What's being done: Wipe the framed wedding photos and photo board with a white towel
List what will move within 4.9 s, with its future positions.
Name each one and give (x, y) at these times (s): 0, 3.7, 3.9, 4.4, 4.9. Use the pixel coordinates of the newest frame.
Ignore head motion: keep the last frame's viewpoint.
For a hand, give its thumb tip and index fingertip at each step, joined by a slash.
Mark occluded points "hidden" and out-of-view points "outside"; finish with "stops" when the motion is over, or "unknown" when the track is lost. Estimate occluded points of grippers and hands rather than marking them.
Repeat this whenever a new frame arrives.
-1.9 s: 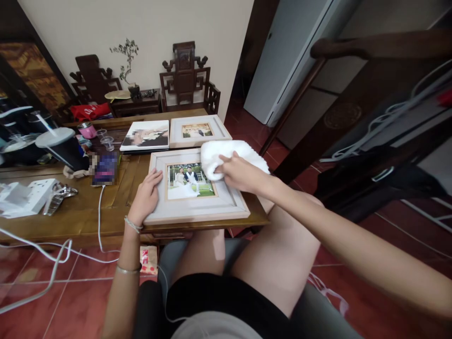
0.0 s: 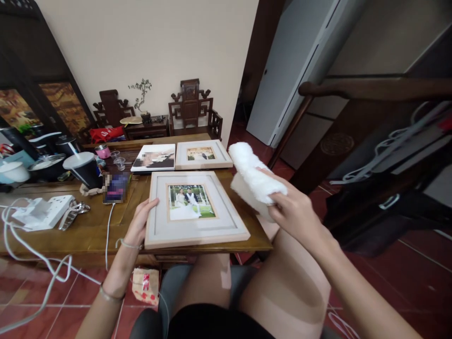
white towel: (256, 177) (265, 246) (265, 246) (254, 248) (247, 243)
framed wedding photo with green garden backdrop: (190, 202) hidden (201, 154) stops
framed wedding photo with golden backdrop: (201, 153) hidden hidden hidden (157, 211)

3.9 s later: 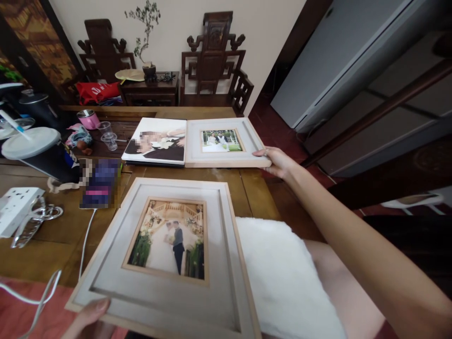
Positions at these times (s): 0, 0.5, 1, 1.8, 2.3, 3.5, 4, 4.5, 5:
white towel: (284, 278) (270, 275) (259, 263) (262, 252) (270, 249) (286, 257) (331, 250) (367, 218) (248, 209)
framed wedding photo with golden backdrop: hidden hidden (151, 226) (152, 226) (152, 226) (175, 223) (192, 225) (200, 221) (201, 222)
right hand: (251, 154)/(252, 151) (310, 261)/(311, 264) (315, 292)/(326, 298) (313, 265)/(317, 243) (254, 293)/(238, 265) (288, 326)/(279, 338) (392, 310)/(395, 309) (412, 250)/(424, 241) (277, 267)/(235, 253)

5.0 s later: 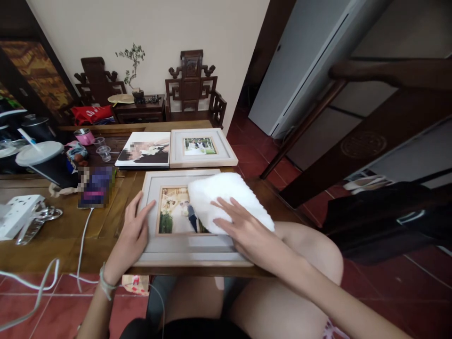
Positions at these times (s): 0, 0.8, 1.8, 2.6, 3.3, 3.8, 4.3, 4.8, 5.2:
white towel: (227, 202) (188, 173) (236, 177) (232, 178) (228, 177) (236, 227) (237, 222) (206, 222) (230, 227)
framed wedding photo with golden backdrop: (185, 211) (194, 208) (194, 206) stops
left hand: (146, 220)/(157, 203) (157, 213)/(171, 198) (158, 206)/(165, 192) (159, 205)/(167, 191) (164, 204)/(168, 190) (161, 203)/(168, 191) (161, 203)/(167, 192) (162, 202)/(170, 193) (165, 202)/(170, 191)
right hand: (242, 233)/(210, 227) (188, 190)/(171, 186) (239, 192)/(216, 184) (236, 199)/(215, 184) (240, 202)/(213, 189) (240, 251)/(205, 241) (230, 255)/(205, 241) (201, 252)/(181, 240) (219, 257)/(199, 242)

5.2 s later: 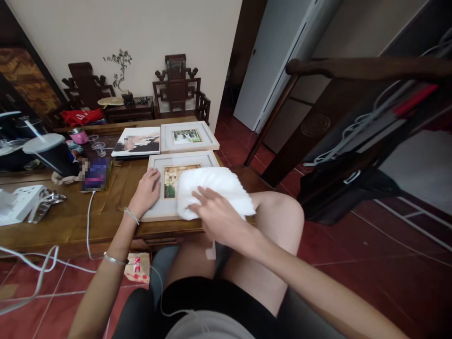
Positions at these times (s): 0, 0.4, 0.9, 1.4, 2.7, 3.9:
white towel: (212, 191) (230, 190) (223, 162) (188, 144) (193, 141) (217, 141)
right hand: (205, 213)/(189, 208) (222, 215)/(204, 209) (228, 179)/(212, 176) (189, 164)/(177, 162) (194, 161)/(179, 160) (227, 158)/(210, 158)

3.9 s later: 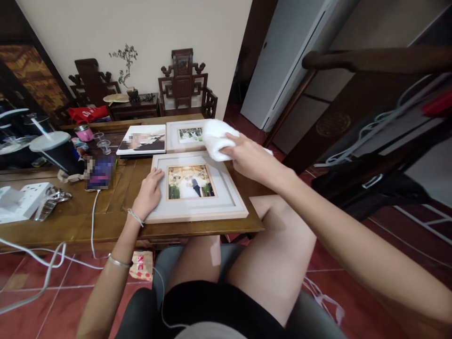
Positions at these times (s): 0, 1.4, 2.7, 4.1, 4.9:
white towel: (226, 141) (235, 195) (214, 170) (203, 184) (205, 205)
right hand: (236, 159)/(217, 158) (237, 214)/(217, 214) (213, 187)/(198, 186) (210, 204)/(187, 203) (204, 226)/(186, 229)

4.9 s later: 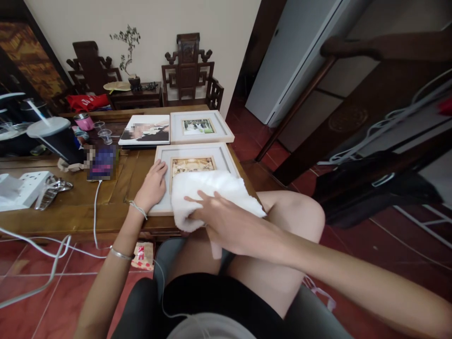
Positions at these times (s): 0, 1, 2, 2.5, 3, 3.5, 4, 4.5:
white towel: (212, 198) (193, 183) (249, 191) (201, 134) (193, 145) (241, 162) (232, 151) (220, 145)
left hand: (163, 176)/(171, 166) (165, 164)/(170, 157) (166, 174)/(172, 165) (165, 175)/(175, 165) (160, 178)/(175, 167) (160, 176)/(173, 166) (164, 173)/(172, 165) (167, 172)/(170, 164)
right hand: (210, 219)/(191, 222) (183, 206)/(172, 208) (232, 214)/(215, 209) (200, 158)/(181, 149) (184, 161)/(181, 160) (242, 176)/(222, 180) (230, 168)/(213, 166) (238, 165)/(212, 159)

